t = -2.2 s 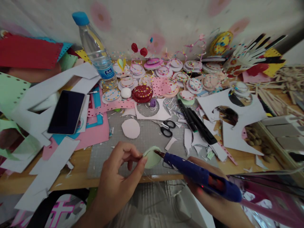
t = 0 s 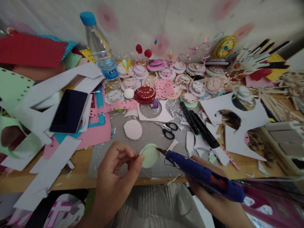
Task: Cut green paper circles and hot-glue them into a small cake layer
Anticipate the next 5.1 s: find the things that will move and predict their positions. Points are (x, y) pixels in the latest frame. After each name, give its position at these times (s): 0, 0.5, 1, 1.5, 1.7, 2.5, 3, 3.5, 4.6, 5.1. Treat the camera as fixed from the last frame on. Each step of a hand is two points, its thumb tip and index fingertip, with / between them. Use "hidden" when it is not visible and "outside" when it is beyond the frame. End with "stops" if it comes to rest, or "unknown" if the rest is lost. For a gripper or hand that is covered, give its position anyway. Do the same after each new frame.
blue hot glue gun: (202, 174) (199, 175) (199, 177) (197, 176) (196, 176) (194, 175) (199, 175) (199, 174) (196, 177) (196, 176)
right hand: (191, 177)/(195, 185) (189, 178)/(192, 185) (190, 179)/(191, 184) (189, 178)/(191, 184) (188, 178)/(189, 182) (189, 178)/(191, 184) (191, 177)/(192, 183) (191, 178)/(195, 184) (188, 178)/(189, 180) (188, 178)/(190, 182)

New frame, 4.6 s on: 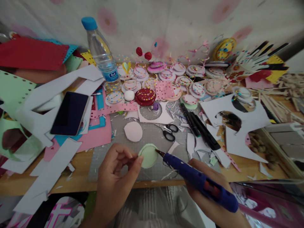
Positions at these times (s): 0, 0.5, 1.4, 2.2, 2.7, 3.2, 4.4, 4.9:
light green paper disc with thin strip edging: (148, 156) (149, 157) (149, 154) (161, 158) (158, 156) (150, 158) (151, 159) (148, 156)
blue hot glue gun: (198, 180) (197, 179) (214, 156) (189, 141) (183, 140) hidden (178, 163) (173, 155)
left hand: (139, 156)/(130, 160) (141, 157)/(132, 161) (140, 153)/(130, 155) (152, 158)/(147, 156) (149, 158)/(152, 158) (145, 155)/(146, 157) (146, 155)/(148, 159) (145, 152)/(145, 158)
right hand: (190, 181)/(190, 184) (189, 181)/(191, 185) (192, 162)/(190, 165) (164, 157)/(171, 151) (162, 156)/(167, 152) unknown

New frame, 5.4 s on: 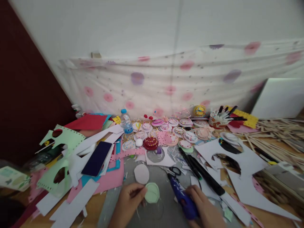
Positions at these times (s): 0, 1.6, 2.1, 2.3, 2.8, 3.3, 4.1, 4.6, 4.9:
light green paper disc with thin strip edging: (152, 193) (157, 198) (157, 198) (157, 198) (157, 198) (154, 198) (160, 199) (156, 198) (155, 197)
blue hot glue gun: (183, 198) (179, 203) (179, 203) (179, 203) (179, 203) (188, 193) (180, 179) stops

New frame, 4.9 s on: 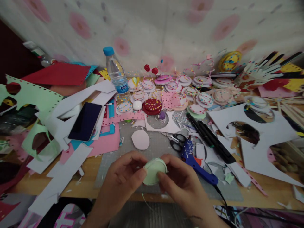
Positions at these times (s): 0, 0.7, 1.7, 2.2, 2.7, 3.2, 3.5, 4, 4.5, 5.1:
light green paper disc with thin strip edging: (154, 172) (154, 171) (151, 159) (149, 157) (150, 162) (144, 155) (144, 154) (149, 157) (152, 162) (153, 164)
left hand: (149, 168)/(148, 164) (148, 166)/(147, 166) (146, 158)/(146, 160) (146, 156)/(144, 157) (147, 163)/(148, 163) (139, 160)/(142, 157) (139, 164)/(141, 158) (143, 169)/(147, 163) (146, 165)/(150, 165) (147, 163)/(150, 163)
right hand: (156, 172)/(158, 174) (154, 170)/(155, 173) (163, 164)/(165, 175) (162, 163)/(161, 170) (166, 162)/(159, 162) (175, 160)/(168, 155) (169, 179)/(164, 152) (160, 187)/(158, 158) (155, 185)/(154, 157) (158, 185)/(157, 162)

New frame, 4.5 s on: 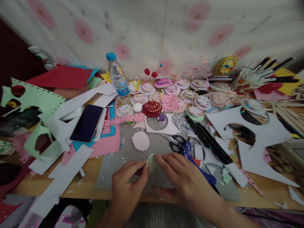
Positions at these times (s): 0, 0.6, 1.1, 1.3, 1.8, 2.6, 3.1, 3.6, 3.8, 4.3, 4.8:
light green paper disc with thin strip edging: (152, 163) (152, 165) (147, 156) (145, 156) (141, 173) (146, 169) (143, 164) (150, 165) (155, 167) (158, 166) (150, 159)
left hand: (146, 166)/(150, 165) (147, 164)/(150, 163) (143, 159)/(143, 157) (140, 158)/(140, 157) (129, 169)/(128, 168) (135, 169)/(139, 168) (134, 165)/(138, 163) (143, 165)/(144, 161) (148, 165)/(148, 162) (152, 169)/(154, 166) (144, 162)/(144, 159)
right hand: (155, 185)/(154, 158) (158, 185)/(157, 163) (161, 190)/(167, 154) (186, 190)/(180, 163) (185, 170)/(184, 170) (182, 154)/(179, 165) (192, 155)/(189, 167) (188, 155)/(186, 152) (166, 164)/(162, 167) (167, 164)/(164, 168) (191, 165)/(186, 157)

